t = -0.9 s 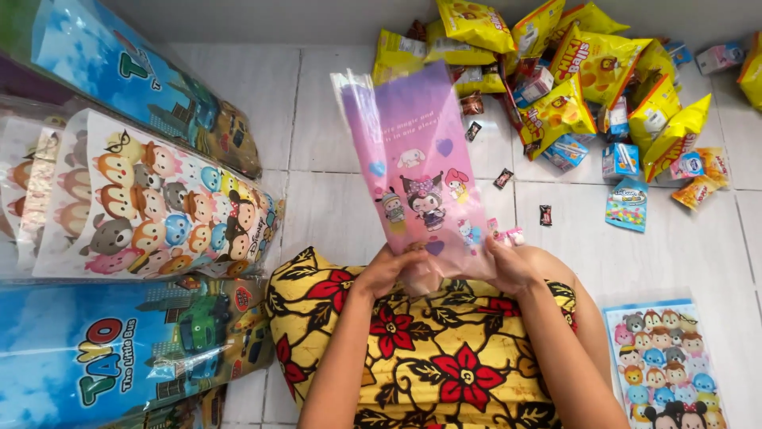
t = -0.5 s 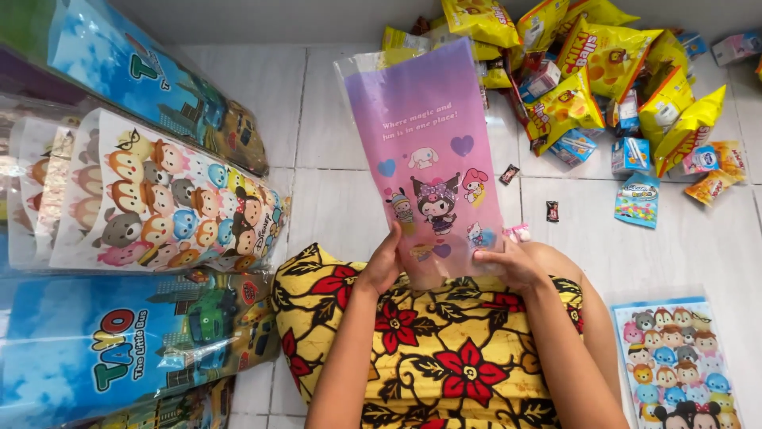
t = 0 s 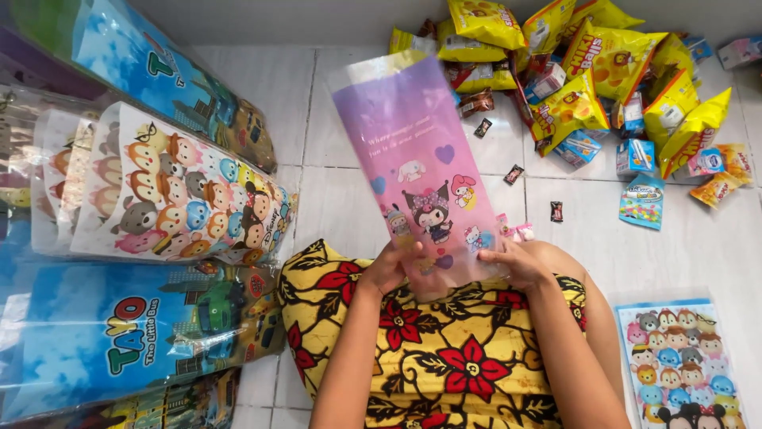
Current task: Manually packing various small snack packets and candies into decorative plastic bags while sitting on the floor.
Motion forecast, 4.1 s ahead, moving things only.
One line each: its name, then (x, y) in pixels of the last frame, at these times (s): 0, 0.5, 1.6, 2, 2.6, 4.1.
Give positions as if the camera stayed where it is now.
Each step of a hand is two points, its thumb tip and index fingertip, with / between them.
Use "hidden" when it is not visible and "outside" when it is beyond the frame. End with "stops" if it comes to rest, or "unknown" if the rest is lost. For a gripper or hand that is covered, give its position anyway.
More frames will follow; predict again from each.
pink and purple cartoon plastic bag: (417, 170) (414, 171) (407, 134) (455, 175) (439, 182) (401, 229)
left hand: (423, 242)/(428, 235) (395, 229)/(431, 225) (408, 236)/(408, 224) (405, 221)/(404, 206) (390, 231)/(387, 232) (397, 232)/(393, 232)
right hand: (484, 256)/(478, 243) (481, 248)/(474, 238) (477, 242)/(470, 219) (459, 235)/(460, 221) (473, 229)/(476, 227) (581, 120)/(583, 116)

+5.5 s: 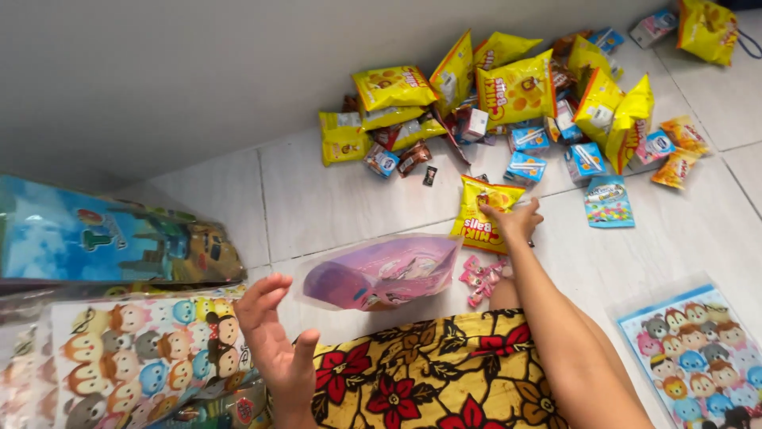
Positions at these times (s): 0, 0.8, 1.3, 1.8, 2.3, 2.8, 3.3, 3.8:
pink and purple cartoon plastic bag: (383, 274) (411, 303) (398, 316) (392, 334) (397, 308) (396, 247) (267, 222) (145, 256)
yellow Chiki Balls snack packet: (487, 214) (553, 104) (410, 259) (376, 343) hidden hidden hidden hidden
left hand: (311, 331)/(277, 293) (358, 307)/(355, 304) (351, 334)/(334, 314) (337, 333)/(323, 335) (345, 325)/(285, 284) (356, 261)/(344, 270) (220, 234)/(224, 248) (95, 299)/(105, 293)
right hand: (482, 204)/(536, 201) (596, 133)/(599, 90) (439, 241)/(436, 194) (411, 285)/(404, 229) (492, 247)/(494, 219) (467, 277)/(462, 260) (482, 268)/(472, 252) (483, 267)/(473, 253)

